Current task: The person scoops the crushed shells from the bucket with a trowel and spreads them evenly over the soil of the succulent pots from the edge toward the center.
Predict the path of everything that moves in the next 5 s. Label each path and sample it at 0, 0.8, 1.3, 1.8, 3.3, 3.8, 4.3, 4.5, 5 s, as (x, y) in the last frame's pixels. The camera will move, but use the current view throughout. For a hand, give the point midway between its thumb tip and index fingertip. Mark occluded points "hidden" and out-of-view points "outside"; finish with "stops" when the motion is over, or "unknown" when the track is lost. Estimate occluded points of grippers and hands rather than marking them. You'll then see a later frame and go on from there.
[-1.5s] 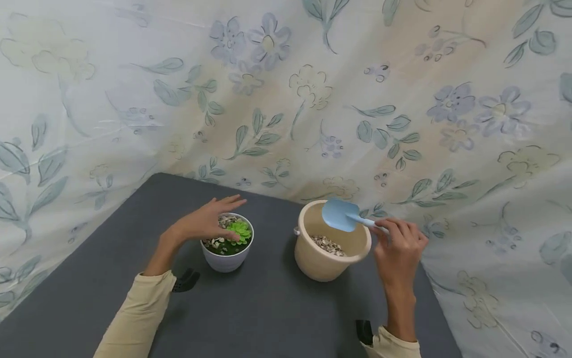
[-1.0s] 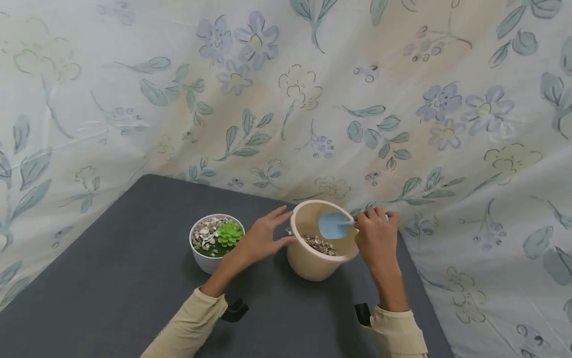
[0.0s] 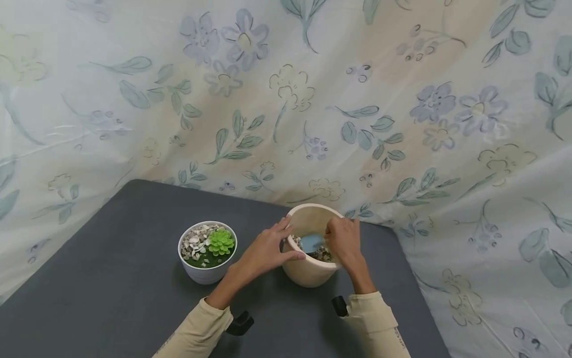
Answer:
light blue trowel: (316, 243) (328, 235) (336, 234) (339, 237) (302, 231) (293, 228) (279, 224) (274, 225) (255, 224)
left hand: (301, 242) (303, 241) (295, 232) (279, 226) (253, 228) (243, 227) (228, 227) (222, 226) (205, 225)
right hand: (336, 236) (349, 233) (361, 236) (368, 239) (331, 230) (320, 227) (306, 224) (301, 223) (282, 221)

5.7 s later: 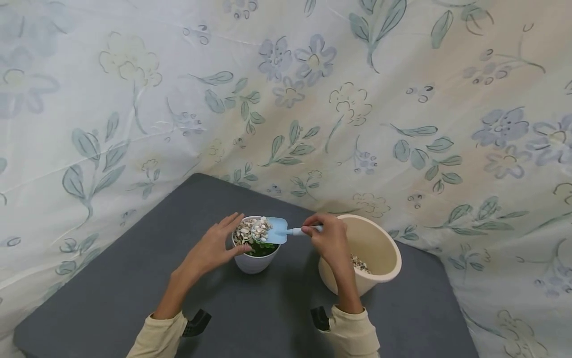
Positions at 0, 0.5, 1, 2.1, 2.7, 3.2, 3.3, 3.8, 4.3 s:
light blue trowel: (282, 231) (270, 230) (265, 215) (386, 234) (377, 243) (365, 249) (361, 249) (361, 245) (384, 250)
left hand: (248, 232) (247, 236) (242, 227) (298, 222) (346, 247) stops
right hand: (305, 228) (286, 226) (285, 215) (415, 242) (394, 242) (381, 246) (379, 247) (379, 244) (408, 252)

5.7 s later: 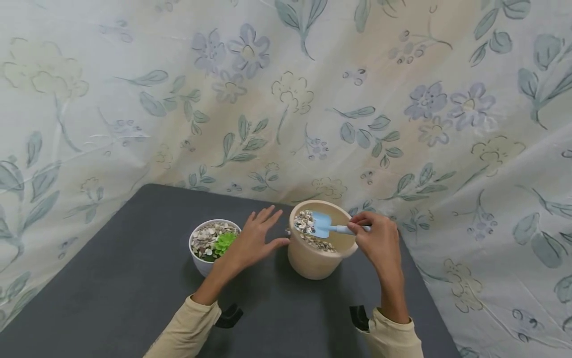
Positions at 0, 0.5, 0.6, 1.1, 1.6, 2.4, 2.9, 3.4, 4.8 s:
light blue trowel: (326, 227) (314, 224) (311, 224) (297, 223) (283, 222) (264, 223) (253, 226) (238, 233) (247, 217)
left hand: (287, 227) (274, 226) (270, 225) (257, 225) (243, 225) (222, 228) (210, 233) (206, 243) (203, 241)
right hand: (353, 223) (340, 220) (336, 220) (321, 220) (308, 217) (289, 217) (277, 218) (262, 223) (273, 213)

